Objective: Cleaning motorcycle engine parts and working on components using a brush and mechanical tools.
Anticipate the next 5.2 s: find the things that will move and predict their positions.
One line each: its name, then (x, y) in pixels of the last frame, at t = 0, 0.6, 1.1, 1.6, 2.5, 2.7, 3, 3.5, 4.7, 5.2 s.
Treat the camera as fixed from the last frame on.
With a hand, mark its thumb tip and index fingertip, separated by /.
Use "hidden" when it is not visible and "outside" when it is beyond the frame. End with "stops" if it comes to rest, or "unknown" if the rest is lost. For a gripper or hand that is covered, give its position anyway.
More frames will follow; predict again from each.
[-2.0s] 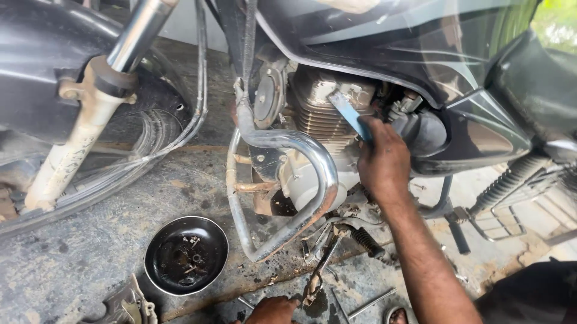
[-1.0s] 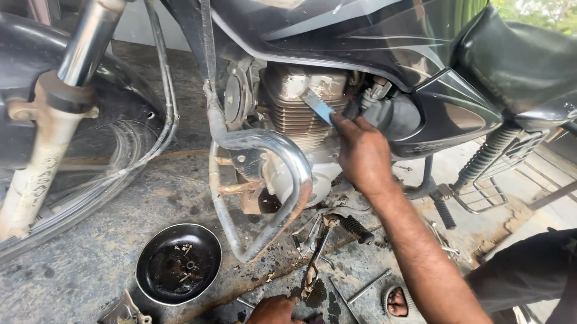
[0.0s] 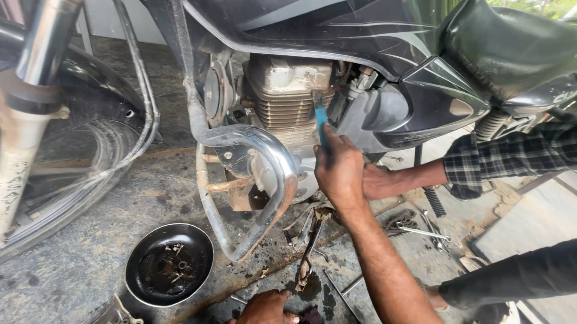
blue flat-handled cleaning brush: (322, 121) (324, 107) (328, 103) (409, 207) (390, 263) (349, 268) (380, 244) (383, 236) (349, 261) (389, 275)
left hand: (295, 318)/(284, 294) (292, 317)/(283, 294) (288, 311)/(282, 294) (291, 308)/(296, 295) outside/(276, 306) unknown
right hand: (315, 146)/(324, 118) (324, 141)/(330, 111) (330, 133)/(333, 103) (398, 226)/(406, 196) (392, 293)/(386, 270) (356, 293)/(353, 274) (374, 266)/(385, 251) (386, 249)/(383, 242) (352, 280)/(350, 273) (382, 292)/(385, 282)

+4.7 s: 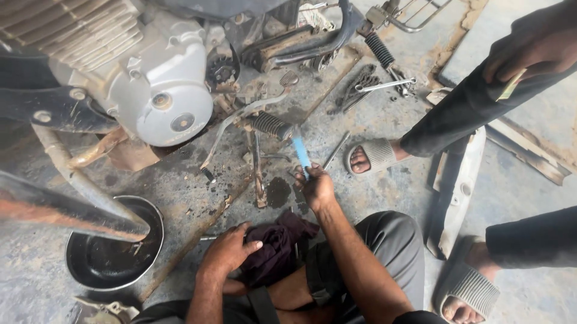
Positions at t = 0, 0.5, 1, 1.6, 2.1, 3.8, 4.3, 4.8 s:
blue flat-handled cleaning brush: (301, 151) (333, 155) (191, 29) outside outside outside outside outside
left hand: (261, 243)/(246, 222) (259, 245)/(244, 224) (256, 243)/(241, 221) (253, 236)/(238, 215) (255, 232)/(242, 212) unknown
right hand: (309, 168)/(306, 161) (330, 175)/(331, 164) (232, 69)/(217, 20) outside outside outside outside outside

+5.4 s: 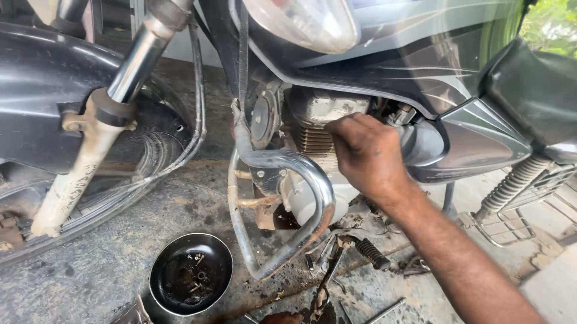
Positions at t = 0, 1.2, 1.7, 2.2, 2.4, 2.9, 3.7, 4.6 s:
blue flat-handled cleaning brush: (317, 128) hidden (338, 138) (354, 108) (355, 109) (346, 103) (385, 109) (362, 106)
right hand: (340, 131)/(333, 130) (304, 124)/(298, 115) (354, 155)/(350, 147) (382, 126)/(367, 115) (382, 127)/(364, 116) (369, 128)/(357, 116) (424, 122)/(403, 116) (394, 120)/(383, 112)

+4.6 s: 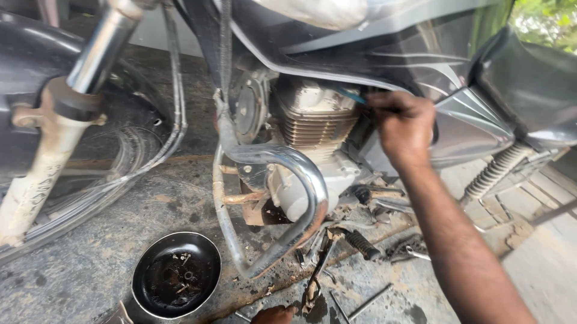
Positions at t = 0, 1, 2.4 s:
blue flat-handled cleaning brush: (352, 96) (321, 97) outside
left hand: (292, 320)/(289, 311) (288, 321)/(288, 308) outside
right hand: (385, 111)/(375, 102) (351, 123)/(334, 110) outside

